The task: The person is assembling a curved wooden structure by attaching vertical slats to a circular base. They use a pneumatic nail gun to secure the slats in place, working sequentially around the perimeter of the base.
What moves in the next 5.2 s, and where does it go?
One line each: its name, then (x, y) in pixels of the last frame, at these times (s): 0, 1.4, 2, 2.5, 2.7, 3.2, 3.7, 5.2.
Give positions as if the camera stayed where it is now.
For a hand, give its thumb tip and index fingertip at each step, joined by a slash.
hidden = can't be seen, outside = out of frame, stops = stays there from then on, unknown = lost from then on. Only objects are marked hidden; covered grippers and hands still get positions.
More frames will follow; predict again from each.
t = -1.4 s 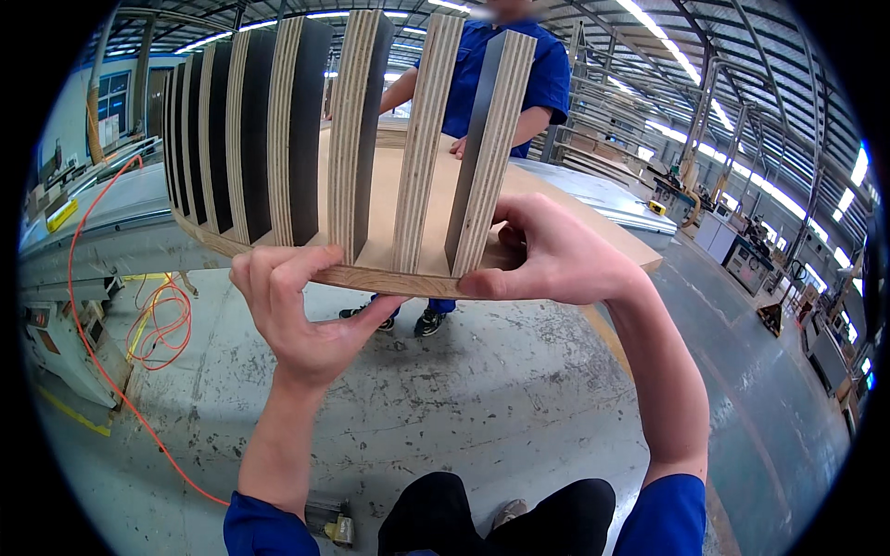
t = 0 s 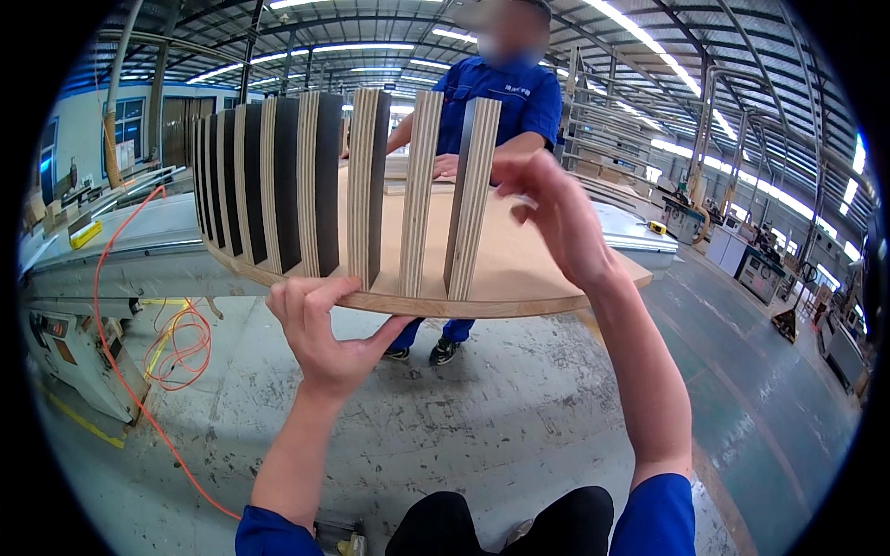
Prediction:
dark-faced plywood slat: (473, 197) (465, 207) (466, 209) (464, 209) (469, 207) (505, 197) hidden (466, 212)
yellow pneumatic nail gun: (342, 539) (342, 539) (342, 539) (342, 539) (339, 535) (335, 529) (335, 544) (446, 398)
left hand: (407, 311)/(353, 284) (405, 311)/(353, 285) (448, 306)/(389, 250) (434, 309)/(374, 245) (440, 437)/(379, 375) (366, 542)/(355, 532) (348, 555)/(342, 540) (416, 389)/(446, 379)
right hand: (528, 161)/(488, 168) (456, 101)/(448, 94) (462, 107)/(446, 89) (452, 109)/(445, 98) (457, 113)/(450, 98) (506, 106)/(500, 88) unknown

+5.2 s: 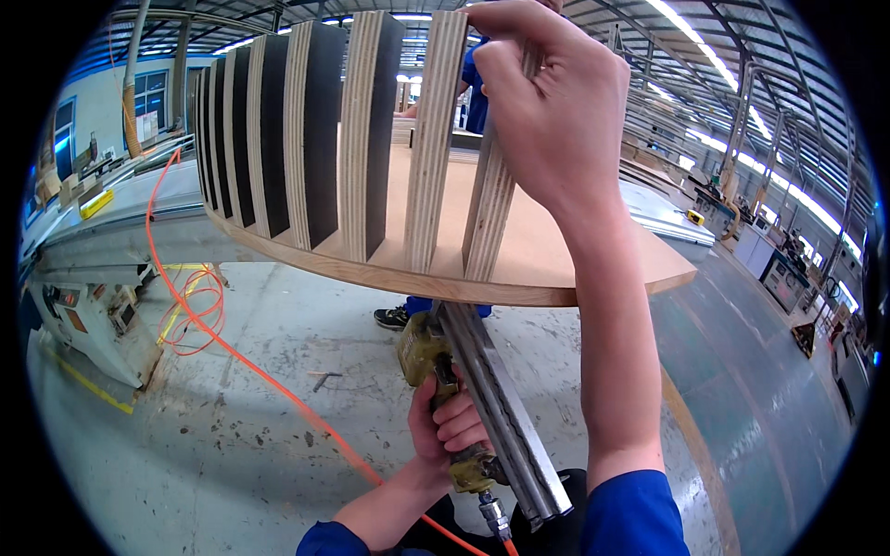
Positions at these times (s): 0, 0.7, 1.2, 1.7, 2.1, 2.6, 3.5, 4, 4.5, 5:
yellow pneumatic nail gun: (456, 396) (469, 400) (467, 407) (468, 412) (468, 415) (470, 422) (317, 428) (363, 512) (363, 520) (364, 528)
left hand: (427, 375)/(460, 368) (440, 375)/(454, 398) (442, 386)/(450, 412) (443, 390)/(444, 428) (439, 399)/(443, 450) (440, 404)/(471, 404) (329, 429)/(329, 426) (383, 510)/(372, 503) (389, 514)/(381, 504) (398, 313)/(336, 270)
right hand: (479, 87)/(457, 55) (491, 47)/(476, 26) (491, 45)/(476, 27) (490, 49)/(475, 29) (492, 49)/(478, 31) (499, 50)/(481, 28) (472, 289)/(494, 255) (484, 285)/(494, 236) (484, 283)/(498, 227) (591, 165)/(573, 208)

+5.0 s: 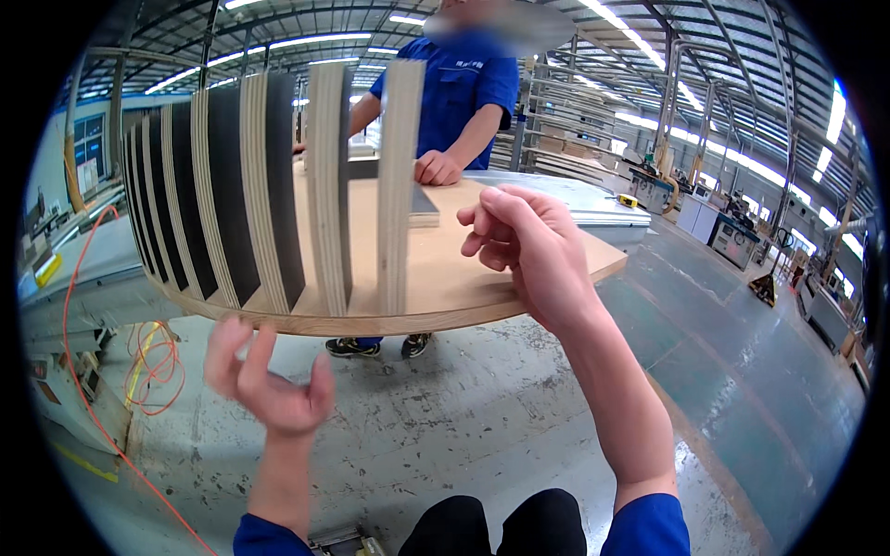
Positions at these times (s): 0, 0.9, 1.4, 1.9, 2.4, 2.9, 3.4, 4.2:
dark-faced plywood slat: (421, 203) (459, 192) (517, 153) (537, 162) (537, 164) (531, 169) (516, 175) (439, 191)
left hand: (326, 356)/(261, 326) (328, 332)/(262, 289) (352, 353)/(276, 310) (593, 397)/(611, 352) (552, 378)/(562, 323) (360, 382)/(309, 344) (387, 324)/(338, 313) (384, 324)/(351, 308)
right hand: (490, 181)/(477, 227) (492, 179)/(467, 186) (523, 213)/(513, 169) (526, 206)/(515, 179) (528, 209)/(517, 182) (527, 216)/(505, 178) (480, 241)/(478, 202) (445, 264)/(425, 253)

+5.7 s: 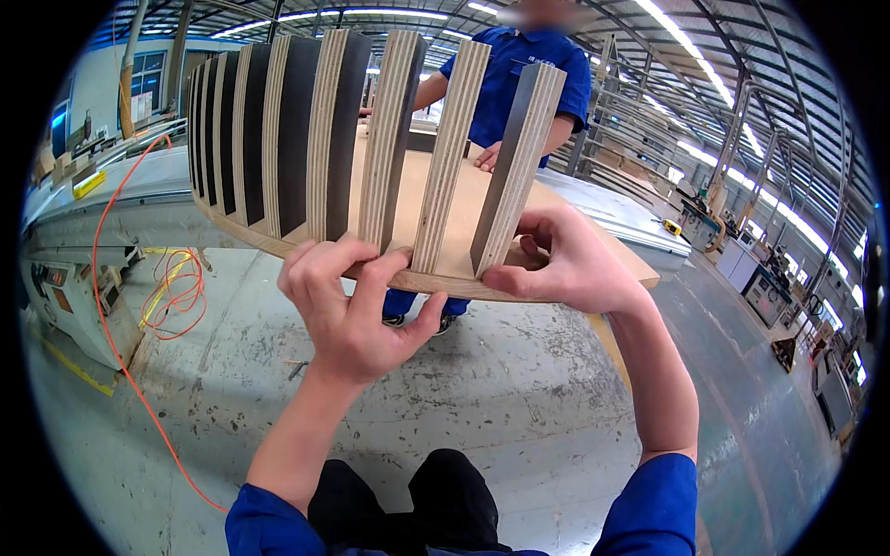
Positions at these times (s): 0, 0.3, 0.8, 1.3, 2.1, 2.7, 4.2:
left hand: (433, 291)/(399, 261) (451, 298)/(402, 260) stops

